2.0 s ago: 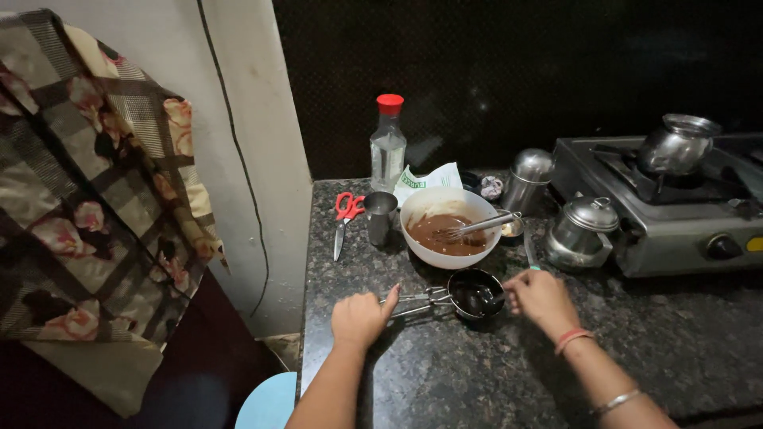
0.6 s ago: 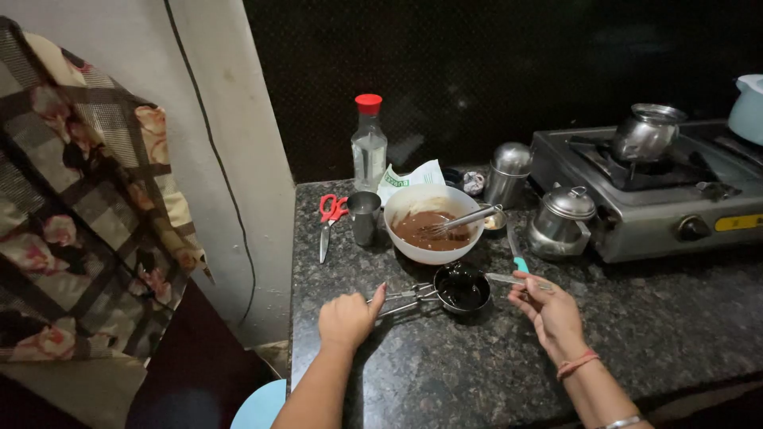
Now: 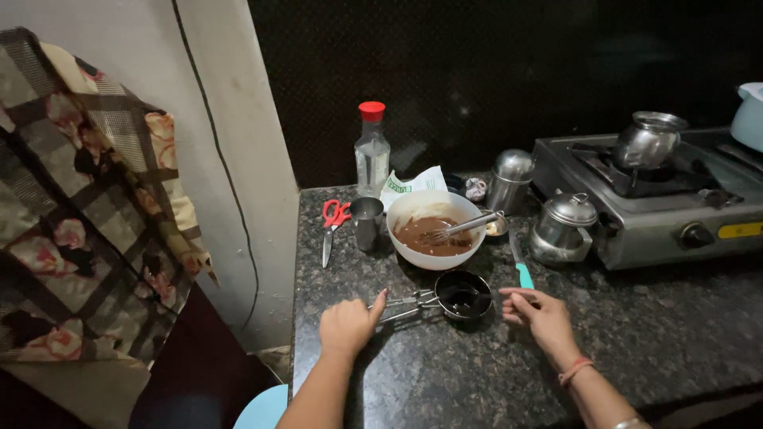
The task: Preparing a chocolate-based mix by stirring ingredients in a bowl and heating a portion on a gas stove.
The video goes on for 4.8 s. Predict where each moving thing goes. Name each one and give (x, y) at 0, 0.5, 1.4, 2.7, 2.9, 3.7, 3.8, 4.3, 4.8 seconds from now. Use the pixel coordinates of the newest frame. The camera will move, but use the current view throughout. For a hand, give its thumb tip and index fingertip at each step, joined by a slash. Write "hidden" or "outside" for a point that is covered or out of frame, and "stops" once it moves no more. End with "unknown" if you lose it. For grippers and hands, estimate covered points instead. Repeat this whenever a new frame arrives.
right hand: (518, 296)/(507, 291) (521, 289)/(510, 283) (520, 288)/(510, 281) (518, 294)/(505, 292) (525, 287)/(513, 286) (510, 280)/(505, 286) (507, 279)/(502, 286) (503, 285)/(498, 292) (505, 276)/(502, 284)

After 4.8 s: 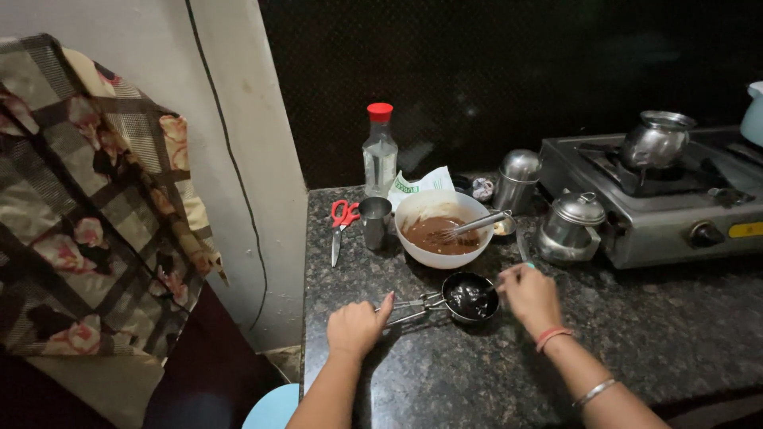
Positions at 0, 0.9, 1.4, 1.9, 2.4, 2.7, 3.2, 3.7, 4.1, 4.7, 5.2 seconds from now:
steel spoon: (491, 287) (500, 293) (500, 293) (500, 298) (511, 280) (514, 304) (520, 303) (529, 287) (529, 287) (514, 296) (522, 296)
steel wire pot tongs: (409, 310) (412, 313) (410, 312) (410, 311) (412, 311) (425, 314) (430, 309) (438, 304) (438, 300) (435, 290) (407, 295)
small steel bowl of dark chocolate: (470, 298) (473, 300) (472, 300) (472, 298) (473, 299) (488, 304) (490, 299) (498, 290) (499, 288) (497, 297) (497, 297)
left hand: (392, 299)/(366, 324) (394, 301)/(369, 326) (394, 301)/(368, 326) (393, 300)/(367, 325) (395, 302)/(369, 326) (408, 304)/(384, 322) (414, 299)/(386, 320) (432, 294)/(400, 304) (428, 302)/(413, 292) (413, 301)/(417, 293) (393, 295)/(393, 286)
right hand: (510, 272)/(508, 280) (519, 277)/(514, 281) (526, 289)/(515, 285) (533, 295)/(516, 295) (544, 284)/(530, 279) (533, 303)/(526, 295) (541, 316)/(540, 312) (548, 319)/(551, 313) (541, 300)/(544, 302) (524, 275)/(522, 277) (504, 254)/(486, 256)

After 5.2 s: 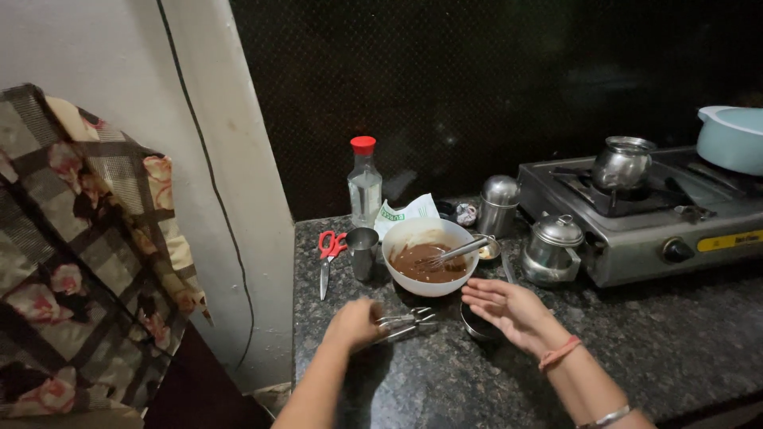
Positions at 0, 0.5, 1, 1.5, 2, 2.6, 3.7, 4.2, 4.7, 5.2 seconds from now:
steel wire pot tongs: (397, 325) (363, 361) stops
crumpled printed paper packet: (465, 213) (465, 213) (465, 213) (459, 225) (464, 214) (450, 223) (439, 245) (439, 256) stops
left hand: (381, 326)/(382, 317) (426, 211)/(424, 222) (454, 169)/(454, 190) (456, 182)/(461, 199) (450, 192)/(443, 203) (445, 209)/(448, 215) (435, 238)/(437, 239) (434, 240)/(432, 251) (437, 232)/(437, 238) (429, 235)/(436, 243)
right hand: (488, 281)/(471, 282) (479, 218)/(464, 224) (489, 185)/(479, 194) (456, 223)/(459, 223) (471, 219)/(472, 220) (458, 221)/(463, 212) (450, 240)/(450, 233) (450, 248)/(453, 244) (451, 245)/(453, 242) (453, 240)/(449, 232)

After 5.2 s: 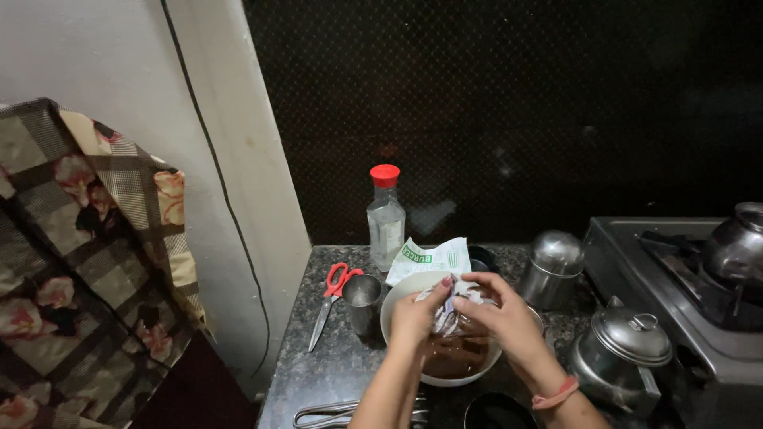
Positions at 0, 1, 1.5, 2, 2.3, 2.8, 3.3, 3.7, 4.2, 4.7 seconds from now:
crumpled printed paper packet: (455, 305) (453, 297) (454, 296) (431, 287) (452, 294) (458, 308) (443, 303) (428, 321) (434, 313) (407, 279)
red candied fruit pieces: hidden hidden hidden hidden hidden (451, 309) (443, 308) (436, 307) (446, 291) (460, 283)
left hand: (442, 280)/(453, 290) (438, 288)/(438, 289) (411, 282)/(429, 273) (390, 281)/(417, 276) (404, 286)/(431, 282) (415, 282)/(443, 282) (411, 282)/(443, 281) (411, 281)/(442, 276) (408, 276)/(427, 276) (369, 269)/(386, 259)
right hand: (470, 295)/(468, 281) (470, 307)/(478, 281) (488, 290)/(499, 267) (455, 326)/(457, 323) (463, 308)/(463, 296) (451, 330)/(443, 282) (446, 308)/(439, 291) (446, 314)/(436, 308) (435, 277)/(431, 285) (446, 269)/(442, 280)

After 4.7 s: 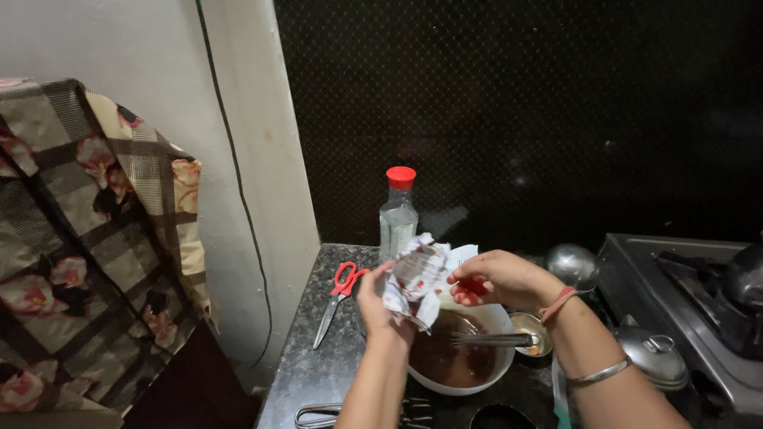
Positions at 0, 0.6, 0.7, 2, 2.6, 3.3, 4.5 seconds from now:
crumpled printed paper packet: (416, 281) (383, 268) (382, 268) (390, 267) (410, 295) (423, 303) (386, 268)
red candied fruit pieces: (470, 288) (457, 296) (458, 295) (446, 331) stops
left hand: (379, 269)/(396, 260) (343, 265)/(359, 250) (342, 265)/(359, 249) (349, 268)/(363, 254) (375, 271)/(398, 258) (385, 271)/(416, 262) (337, 268)/(360, 255)
right hand: (457, 273)/(451, 284) (449, 292)/(443, 290) (449, 286)/(445, 285) (463, 286)/(454, 283) (412, 289)/(405, 279) (421, 286)/(410, 278) (452, 285)/(449, 283)

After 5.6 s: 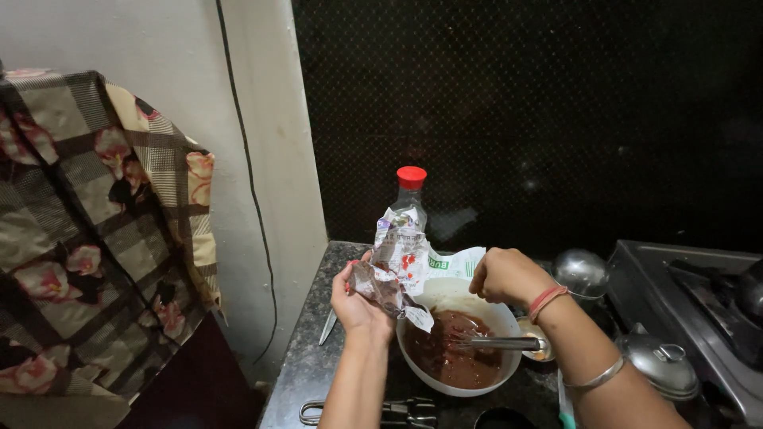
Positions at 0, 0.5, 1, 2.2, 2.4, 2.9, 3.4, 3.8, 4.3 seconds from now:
crumpled printed paper packet: (395, 268) (395, 269) (393, 270) (426, 294) (425, 294) (430, 291) (419, 274) (437, 273) (442, 275)
left hand: (346, 267)/(367, 252) (345, 267)/(368, 251) (343, 269)/(365, 253) (376, 276)/(406, 265) (380, 277)/(413, 266) (383, 281)/(417, 272) (404, 278)/(424, 266) (429, 272)/(438, 259) (431, 273)/(439, 258)
right hand: (488, 294)/(473, 290) (492, 289)/(477, 285) (474, 276)/(467, 273) (444, 259)/(422, 251) (430, 271)/(418, 259) (461, 271)/(426, 252) (438, 314)/(439, 232) (460, 272)/(451, 261) (444, 274)/(432, 264)

